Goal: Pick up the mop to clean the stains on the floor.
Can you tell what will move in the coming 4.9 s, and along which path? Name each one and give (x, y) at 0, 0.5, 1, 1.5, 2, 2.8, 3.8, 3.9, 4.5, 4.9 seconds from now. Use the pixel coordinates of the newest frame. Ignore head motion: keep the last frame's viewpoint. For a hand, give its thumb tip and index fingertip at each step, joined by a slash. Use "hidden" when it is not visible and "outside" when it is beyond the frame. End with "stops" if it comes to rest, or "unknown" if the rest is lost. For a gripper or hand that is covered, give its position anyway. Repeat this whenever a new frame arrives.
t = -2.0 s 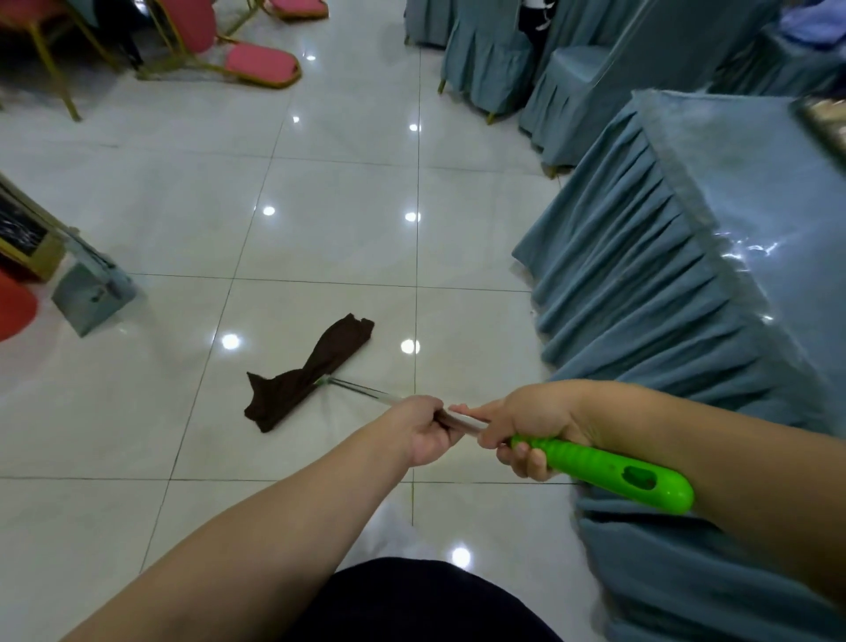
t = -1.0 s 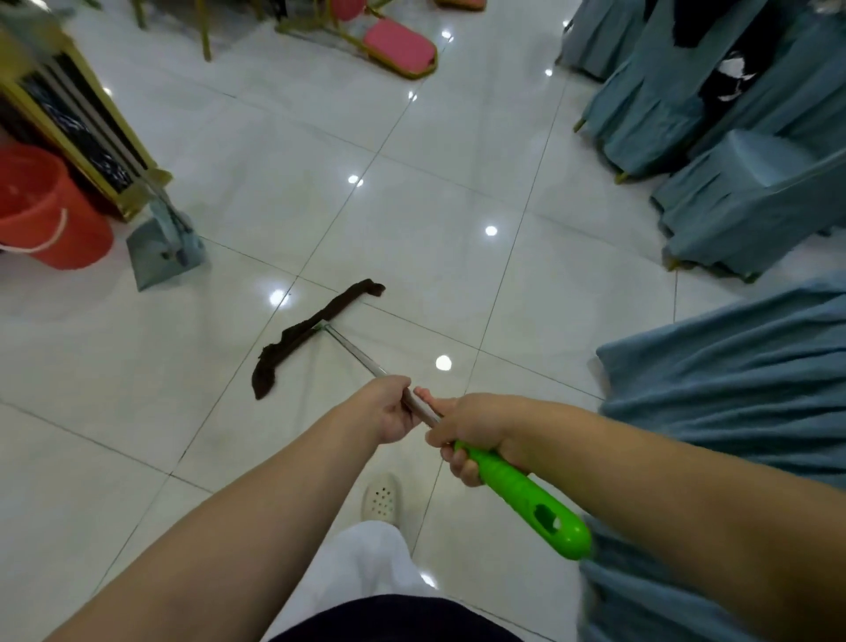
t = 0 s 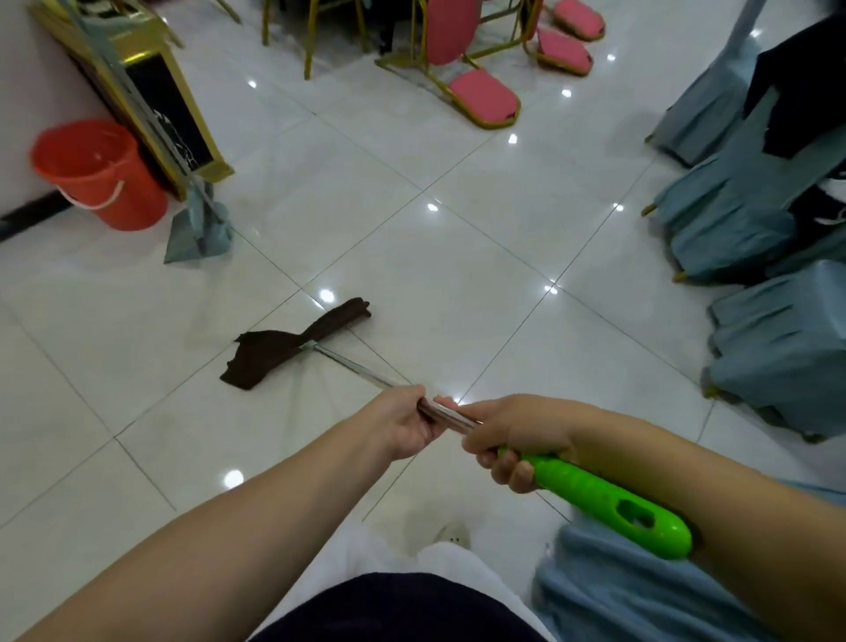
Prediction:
flat mop with green grip and brown cloth: (382, 383) (533, 411) (468, 364) (365, 264) (296, 207) (378, 156) (314, 136) (288, 142) (161, 185) (188, 215)
left hand: (421, 390)/(437, 398) (584, 416)/(608, 425) (503, 374)/(515, 376) (395, 280)/(404, 282) (331, 227)/(337, 228) (405, 167)/(415, 167) (333, 140)/(341, 134) (308, 148)/(316, 144) (185, 193)/(196, 189) (209, 221)/(221, 215)
right hand: (472, 449)/(433, 423) (714, 481)/(661, 448) (578, 405)/(539, 387) (435, 275)/(409, 260) (355, 213)/(331, 199) (453, 133)/(421, 133) (374, 97)/(347, 102) (348, 104)/(320, 110) (219, 163)/(192, 173) (247, 191)/(218, 198)

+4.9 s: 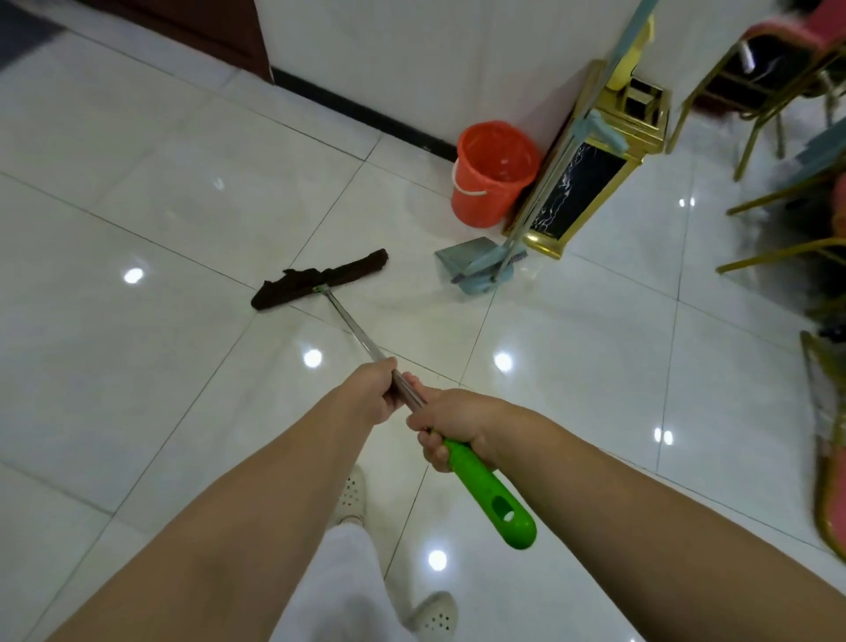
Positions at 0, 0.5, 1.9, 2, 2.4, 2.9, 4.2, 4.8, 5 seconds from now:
flat mop with green grip and brown cloth: (374, 353) (398, 483) (295, 251) (299, 236) (294, 135) (289, 77) outside outside outside
left hand: (395, 362)/(403, 374) (437, 497)/(445, 511) (315, 260)/(319, 269) (318, 238)/(323, 251) (310, 126)/(320, 134) (304, 80)/(304, 68) outside outside outside
right hand: (416, 424)/(406, 380) (491, 630)/(452, 563) (294, 283)/(280, 257) (303, 258)/(292, 242) (289, 106)/(296, 94) (279, 39)/(280, 22) outside outside outside

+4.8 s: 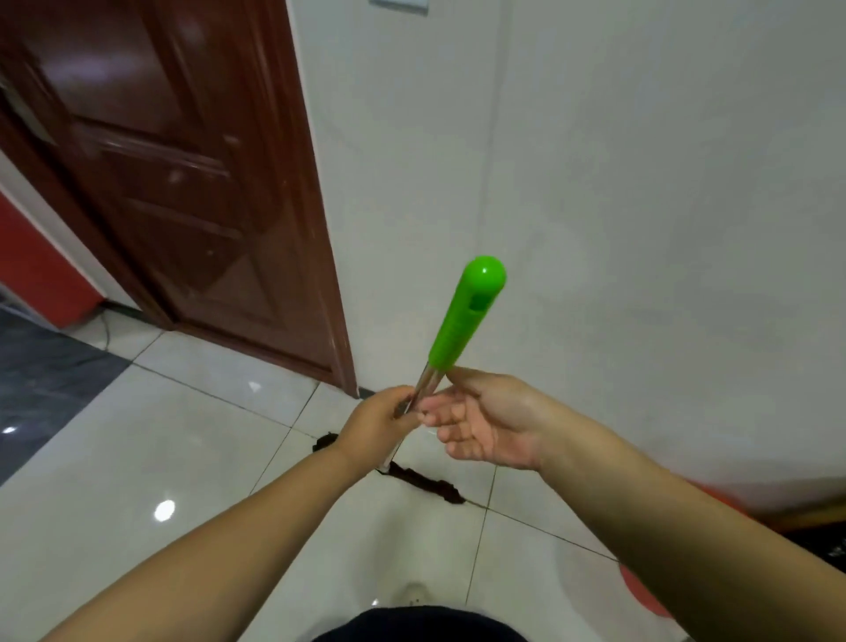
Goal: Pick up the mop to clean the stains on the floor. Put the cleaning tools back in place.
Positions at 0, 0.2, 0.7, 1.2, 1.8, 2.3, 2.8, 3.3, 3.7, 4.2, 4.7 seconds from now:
flat mop with green grip and brown cloth: (407, 413) (401, 384) (384, 287) (393, 256) (468, 308) stops
left hand: (422, 415)/(427, 404) (415, 373)/(422, 360) (394, 277)/(397, 284) (397, 246)/(393, 254) (388, 268)/(388, 247) (471, 345)/(478, 328) outside outside outside outside outside
right hand: (438, 374)/(420, 410) (425, 338)/(428, 314) (384, 223)/(385, 226) (394, 197)/(397, 202) (404, 222)/(427, 218) (498, 358)/(507, 350) outside outside outside outside outside

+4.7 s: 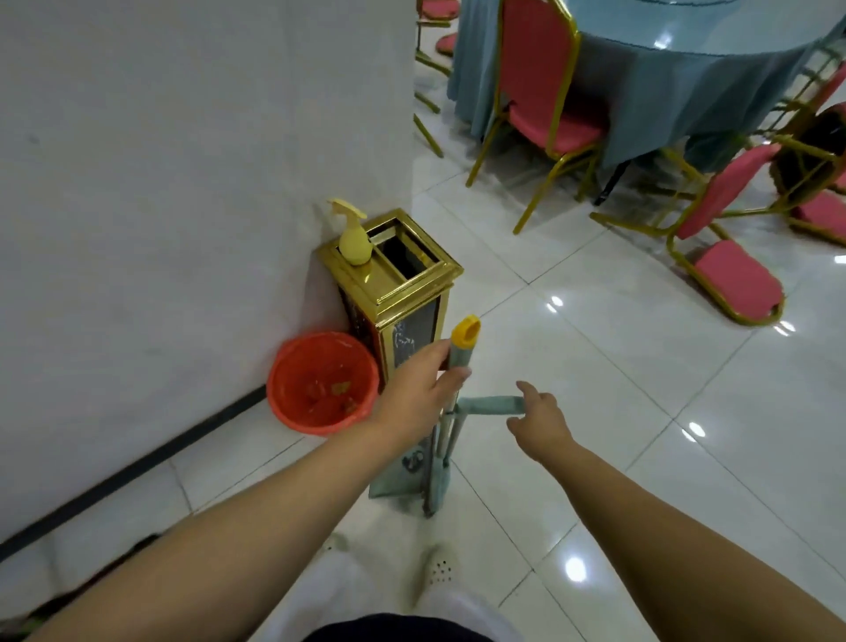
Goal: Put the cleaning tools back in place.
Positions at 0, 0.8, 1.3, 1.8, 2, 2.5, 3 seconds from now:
grey-blue broom and dustpan set: (447, 426) (336, 441) (226, 445) (181, 410) (173, 407) (175, 400) (172, 388)
left hand: (470, 363)/(469, 363) (197, 409)/(199, 395) outside outside outside outside outside
right hand: (513, 413)/(518, 379) (323, 440)/(325, 423) (162, 427)/(170, 417) (132, 364)/(132, 362) (128, 349)/(131, 344) (127, 333)/(133, 326) (155, 329)/(172, 322)

